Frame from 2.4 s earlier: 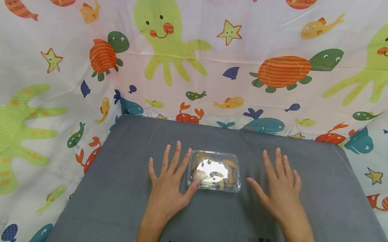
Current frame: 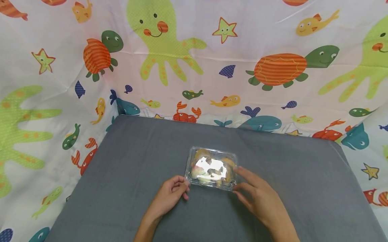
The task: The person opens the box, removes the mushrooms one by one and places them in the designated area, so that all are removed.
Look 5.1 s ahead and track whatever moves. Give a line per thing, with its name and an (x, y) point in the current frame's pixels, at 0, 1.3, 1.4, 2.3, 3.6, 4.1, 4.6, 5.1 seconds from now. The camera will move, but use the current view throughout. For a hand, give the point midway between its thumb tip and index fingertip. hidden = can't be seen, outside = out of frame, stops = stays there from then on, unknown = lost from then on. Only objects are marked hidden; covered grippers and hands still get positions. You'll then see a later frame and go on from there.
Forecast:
clear plastic clamshell box: (212, 169) (212, 167) (212, 167) (213, 167) (214, 162) stops
right hand: (235, 191) (236, 187) (237, 187) (243, 161) (241, 125) (239, 129) (236, 137) (235, 139)

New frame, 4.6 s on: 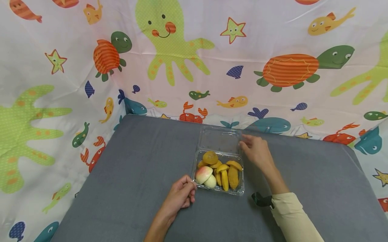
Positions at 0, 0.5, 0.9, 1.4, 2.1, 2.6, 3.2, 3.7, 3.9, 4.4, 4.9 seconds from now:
tan mushroom with long tapered stem: (233, 174) (233, 174) (233, 174) (233, 174) (233, 174) (233, 174) (233, 174) (233, 174) (234, 171) (245, 164) (257, 157)
left hand: (196, 186) (197, 186) (197, 186) (197, 186) (192, 170) (197, 168) stops
right hand: (242, 138) (242, 140) (244, 139) (249, 132) (243, 149) (237, 162) (236, 166) (237, 164) (240, 161) (251, 155) (264, 149)

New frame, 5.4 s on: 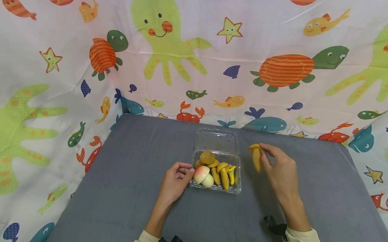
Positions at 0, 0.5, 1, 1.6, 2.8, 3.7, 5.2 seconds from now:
tan mushroom with long tapered stem: (256, 157) (256, 158) (254, 161) hidden (253, 165) stops

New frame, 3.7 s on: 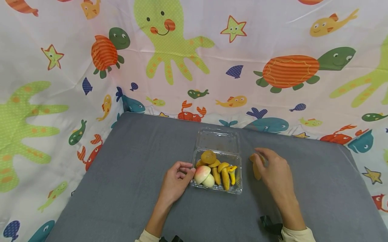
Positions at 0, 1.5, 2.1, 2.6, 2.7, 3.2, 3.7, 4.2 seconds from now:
right hand: (256, 153) (214, 159) (208, 160) (206, 158) (206, 158) (208, 155) (215, 152) (216, 155)

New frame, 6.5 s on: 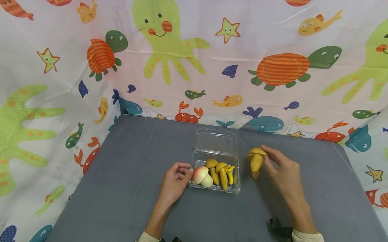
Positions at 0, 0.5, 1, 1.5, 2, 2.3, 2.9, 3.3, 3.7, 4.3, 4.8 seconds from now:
tan mushroom with plump stem: (257, 159) (265, 163) (268, 163) (271, 164) (273, 167) (271, 167) (271, 169) (272, 170) stops
right hand: (264, 152) (271, 154) (274, 155) (276, 156) (277, 158) (276, 158) (274, 159) (275, 159) (276, 160) (277, 160) (273, 155)

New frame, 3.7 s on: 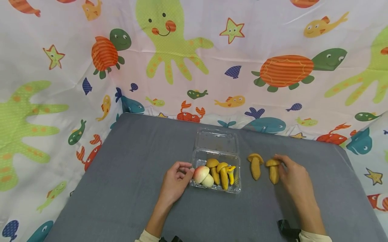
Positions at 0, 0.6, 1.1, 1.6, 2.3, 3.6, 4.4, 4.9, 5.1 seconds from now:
right hand: (277, 161) (278, 160) (274, 155) (270, 152) (254, 152) (222, 164) stops

